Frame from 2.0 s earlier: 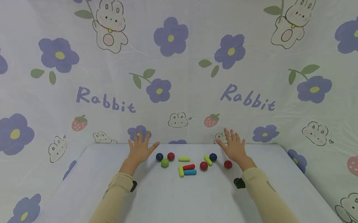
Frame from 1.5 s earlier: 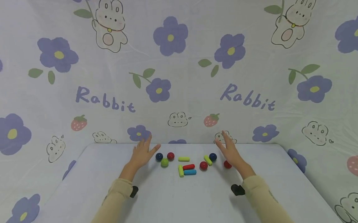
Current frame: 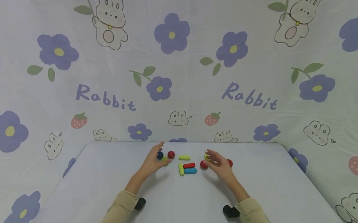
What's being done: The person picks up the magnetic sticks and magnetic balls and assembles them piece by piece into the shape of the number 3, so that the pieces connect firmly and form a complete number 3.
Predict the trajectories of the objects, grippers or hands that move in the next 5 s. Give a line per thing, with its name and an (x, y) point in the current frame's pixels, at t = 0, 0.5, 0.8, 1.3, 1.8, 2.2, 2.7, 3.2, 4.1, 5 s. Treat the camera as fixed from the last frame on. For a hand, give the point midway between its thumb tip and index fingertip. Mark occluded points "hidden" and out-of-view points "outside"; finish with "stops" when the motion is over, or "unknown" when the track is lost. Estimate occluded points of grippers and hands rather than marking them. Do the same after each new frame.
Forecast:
left hand: (172, 147) (179, 150) (182, 152) (186, 155) (191, 159) (195, 163) (198, 165) (195, 164) (193, 165) (193, 167)
right hand: (206, 152) (204, 155) (204, 157) (203, 160) stops

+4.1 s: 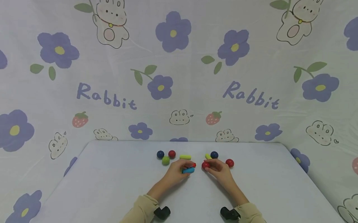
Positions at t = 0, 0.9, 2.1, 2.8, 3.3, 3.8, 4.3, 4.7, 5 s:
light blue magnetic stick: (189, 170) (192, 173) (191, 182) stops
red magnetic ball: (205, 165) (205, 165) (206, 165) (205, 167) (203, 170) (200, 173) (199, 178) stops
left hand: (194, 163) (194, 165) (194, 174) stops
right hand: (206, 160) (206, 159) (206, 159) (206, 160) (204, 163) (202, 166) (201, 169) stops

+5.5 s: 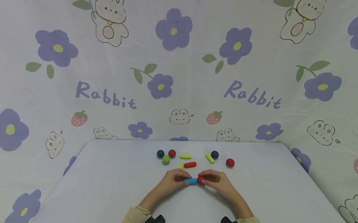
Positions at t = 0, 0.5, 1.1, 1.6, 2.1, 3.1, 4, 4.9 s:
green magnetic ball: (166, 160) (166, 160) (166, 160) (166, 160) (167, 161) (172, 163) (185, 174) (181, 177)
left hand: (193, 174) (191, 170) (177, 154) (174, 154) (174, 156) (178, 158) (189, 167) (185, 171)

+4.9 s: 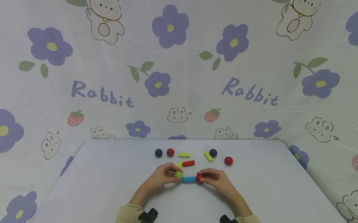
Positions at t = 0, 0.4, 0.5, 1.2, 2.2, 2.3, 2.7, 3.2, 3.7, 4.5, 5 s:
left hand: (183, 169) (182, 171) (182, 171) (183, 172) (190, 171) (191, 171) (193, 171) stops
right hand: (201, 169) (201, 169) (201, 169) (201, 169) (201, 169) (201, 170) (201, 169) (201, 169) (201, 169) (202, 165) (203, 161)

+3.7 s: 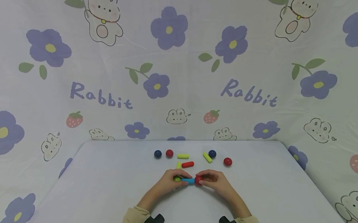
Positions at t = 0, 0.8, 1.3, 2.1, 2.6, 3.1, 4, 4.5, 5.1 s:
right hand: (200, 171) (201, 167) (202, 163) (199, 155) (204, 150) (205, 150) (204, 154) (204, 155) (204, 157)

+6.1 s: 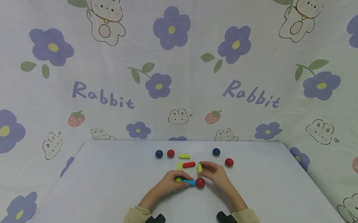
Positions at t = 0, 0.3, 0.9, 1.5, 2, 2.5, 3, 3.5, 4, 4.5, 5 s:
right hand: (201, 162) (200, 163) (200, 164) (201, 164) (201, 164) (201, 164) (201, 165) (201, 164) (202, 163) (213, 154) (225, 150)

